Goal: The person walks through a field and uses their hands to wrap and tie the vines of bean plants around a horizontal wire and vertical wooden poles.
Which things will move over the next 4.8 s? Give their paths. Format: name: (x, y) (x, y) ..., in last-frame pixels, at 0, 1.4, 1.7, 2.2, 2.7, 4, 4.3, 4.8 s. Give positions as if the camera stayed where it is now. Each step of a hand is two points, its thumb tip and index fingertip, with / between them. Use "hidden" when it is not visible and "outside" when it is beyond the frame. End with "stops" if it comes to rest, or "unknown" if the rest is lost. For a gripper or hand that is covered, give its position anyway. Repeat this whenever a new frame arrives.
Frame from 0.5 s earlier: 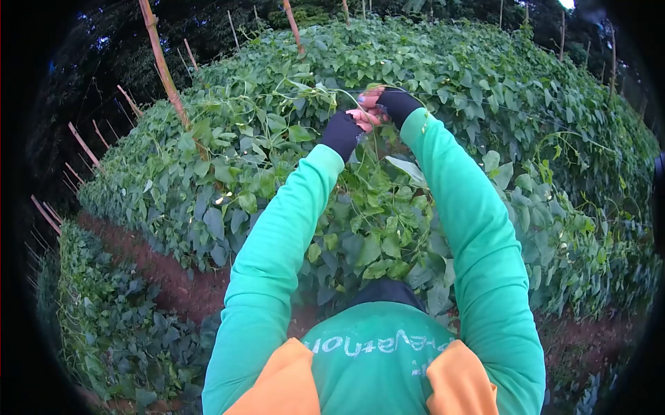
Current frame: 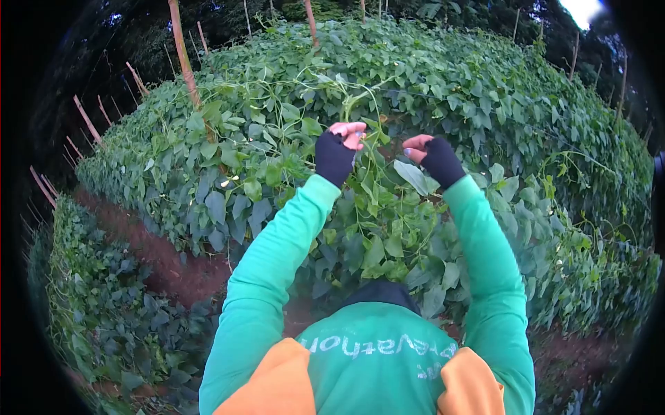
leafy bean vine shoot: (348, 104) (359, 98) (357, 87) (364, 91) (381, 113) stops
long thin bean vine runner: hidden hidden hidden hidden hidden (587, 192) (549, 302) (533, 287)
left hand: (358, 134)/(363, 126) (353, 123)/(361, 101) (346, 80)/(356, 72) (339, 81)/(344, 76) (342, 127)/(358, 109) (570, 202)/(570, 196) (541, 292)/(559, 293) (517, 319)/(536, 315)
right hand: (407, 153)/(407, 148) (382, 108)/(369, 104) (388, 109)/(381, 98) (457, 267)/(455, 257) (395, 401)/(396, 403) (503, 382)/(504, 378) (558, 317)/(554, 310) (543, 295)/(541, 289)

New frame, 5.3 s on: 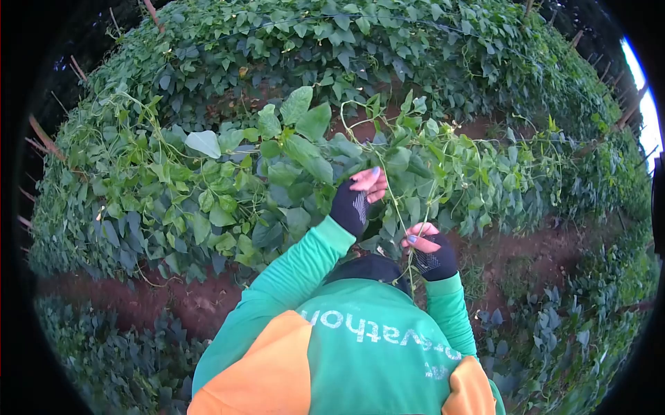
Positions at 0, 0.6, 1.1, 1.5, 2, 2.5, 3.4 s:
long thin bean vine runner: (398, 211) (396, 213) (411, 202) (414, 217) (419, 222) (437, 221) (464, 223)
curled bean vine shoot: (345, 110) (345, 110) (345, 110) (345, 110) (357, 121) (397, 155) (446, 187)
left hand: (372, 169)/(379, 173) (370, 174)/(375, 172) (363, 175)/(368, 175) (348, 167)/(361, 173) (377, 141)/(353, 125) (388, 190)/(376, 185) (445, 287)/(478, 258)
right hand: (413, 237)/(413, 230) (423, 233)/(423, 227) (445, 229)/(445, 224) (440, 247)/(440, 242) (447, 255)/(449, 250) (474, 244)/(473, 239) (515, 256)/(517, 221)

